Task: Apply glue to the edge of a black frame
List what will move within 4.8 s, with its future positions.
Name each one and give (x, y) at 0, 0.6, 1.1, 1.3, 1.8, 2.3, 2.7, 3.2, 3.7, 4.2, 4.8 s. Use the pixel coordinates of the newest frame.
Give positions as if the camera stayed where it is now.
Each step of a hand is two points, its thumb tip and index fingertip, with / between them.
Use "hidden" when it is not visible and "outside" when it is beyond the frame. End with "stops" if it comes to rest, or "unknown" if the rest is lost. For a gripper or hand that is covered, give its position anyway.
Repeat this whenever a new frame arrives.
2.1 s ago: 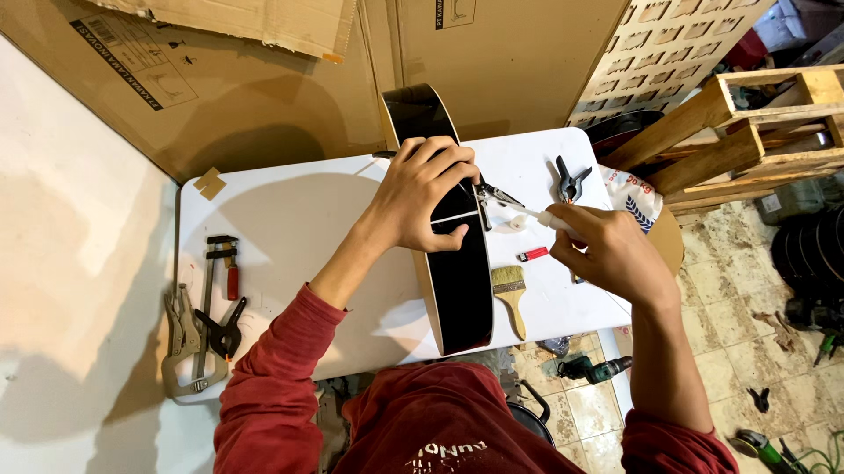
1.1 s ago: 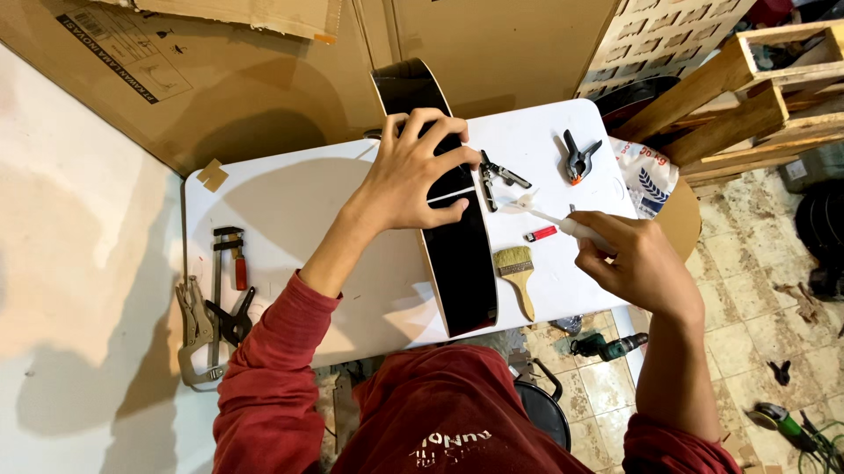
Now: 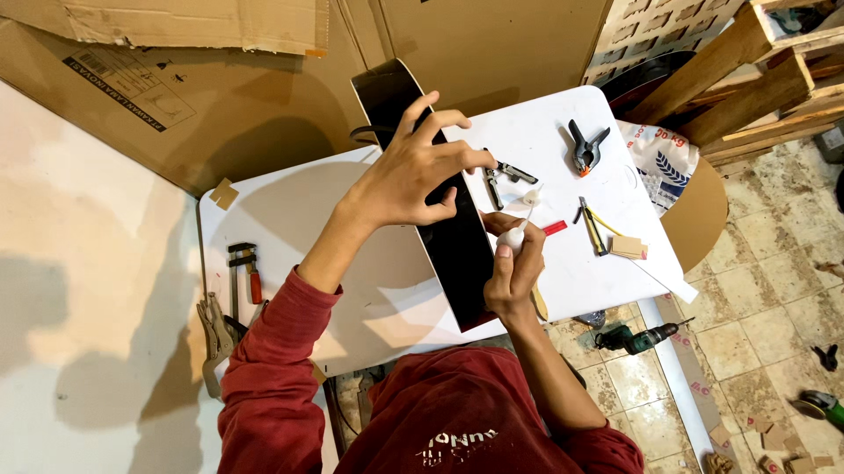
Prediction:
small white glue bottle with long nozzle: (512, 238) (552, 221) (566, 229) (565, 224) (557, 225) (554, 222) (555, 223) (558, 222) (556, 220) (593, 221) (570, 248)
left hand: (449, 193)/(495, 162) (452, 191)/(480, 160) (458, 194)/(482, 164) (460, 195)/(482, 165) (461, 195)/(479, 170) (464, 195)/(477, 170) (463, 196)/(476, 169) (465, 195)/(479, 169) (462, 194)/(479, 165) (459, 194)/(475, 166) (456, 190)/(472, 168)
right hand: (509, 245)/(505, 225) (552, 230)/(544, 209) (568, 247)/(548, 222) (569, 238)/(549, 218) (567, 241)/(548, 222) (566, 237)/(544, 218) (570, 240)/(548, 220) (575, 237)/(553, 217) (570, 237)/(548, 214) (602, 238)/(583, 213) (558, 253)/(565, 235)

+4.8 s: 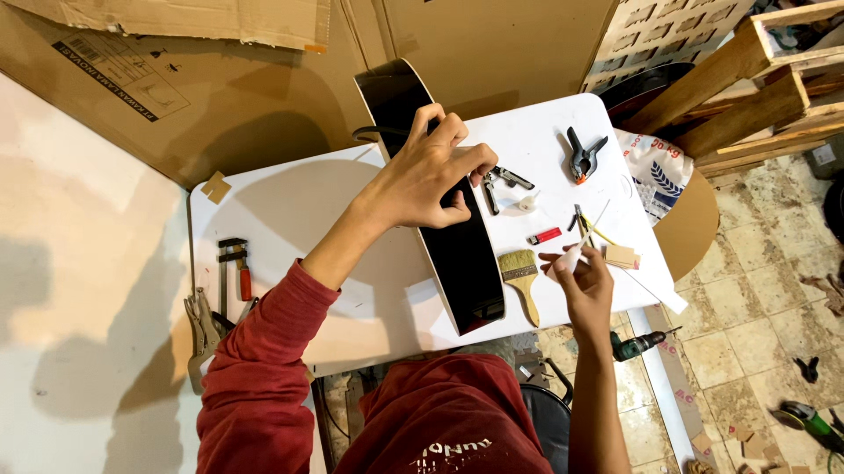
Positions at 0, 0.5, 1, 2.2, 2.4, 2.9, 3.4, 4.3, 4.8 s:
black curved frame with white edges: (443, 200) (446, 202) (445, 202) (447, 202) (446, 203) (449, 200) (433, 211) (420, 222) (432, 225)
small white glue bottle with long nozzle: (568, 259) (560, 270) (551, 259) (504, 238) (491, 237) (485, 244) stops
left hand: (458, 198)/(475, 176) (456, 193)/(478, 173) (457, 194)/(480, 177) (456, 196)/(425, 108) (456, 206)/(425, 116) (462, 195)/(430, 117) (414, 98)/(406, 67) (440, 222)/(420, 157) (449, 183)/(428, 139)
right hand: (556, 263)/(564, 245) (550, 270)/(556, 261) (542, 260)/(547, 249) (495, 239)/(496, 228) (486, 237)/(486, 229) (520, 268)/(522, 253) (505, 306)/(486, 318) (492, 256)/(493, 252) (416, 86)/(408, 71)

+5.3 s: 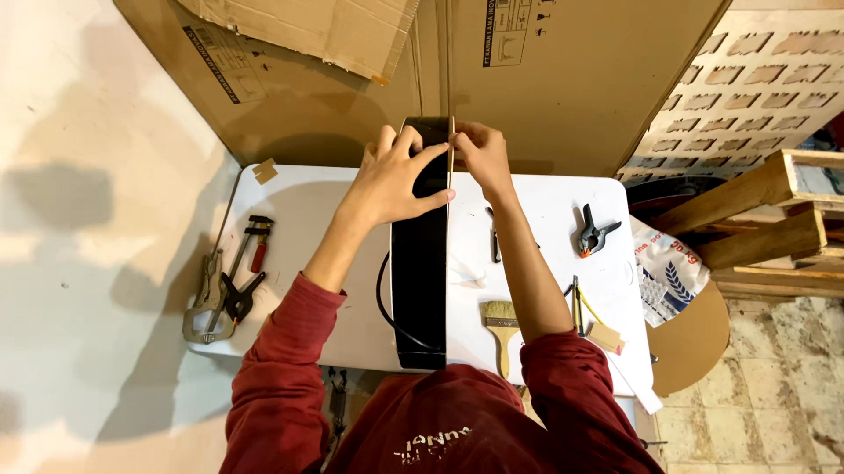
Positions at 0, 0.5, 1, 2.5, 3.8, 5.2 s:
black curved frame with white edges: (421, 242) (425, 244) (432, 247) (436, 262) (434, 255) (433, 249)
left hand: (449, 196)/(443, 152) (457, 199)/(450, 147) (462, 214)/(450, 147) (457, 208)/(448, 182) (454, 228)/(440, 156) (455, 225)/(445, 156)
right hand: (446, 135)/(445, 127) (446, 135)/(441, 123) (447, 142)/(441, 133) (453, 179)/(444, 165) (443, 161)/(439, 141) (441, 158)/(436, 141)

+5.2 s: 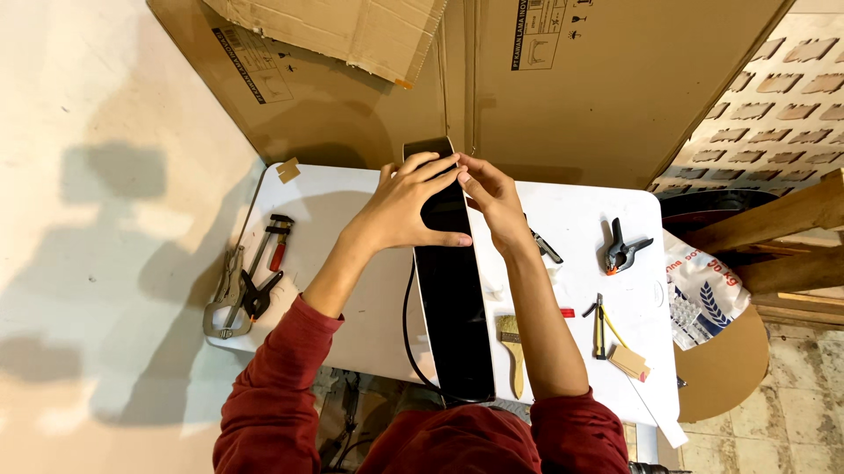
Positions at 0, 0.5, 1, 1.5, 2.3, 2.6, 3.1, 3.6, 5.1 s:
left hand: (470, 248)/(463, 172) (466, 244)/(462, 177) (465, 243)/(455, 151) (462, 243)/(441, 148) (467, 242)/(457, 167) (466, 244)/(460, 167) (461, 242)/(457, 167) (465, 233)/(461, 174) (456, 210)/(458, 176)
right hand: (459, 173)/(456, 155) (462, 178)/(456, 167) (458, 180)/(454, 165) (453, 164)/(451, 162) (456, 167)/(454, 164) (456, 165)/(454, 164) (455, 167)/(450, 164) (458, 197)/(451, 164) (531, 326)/(533, 310)

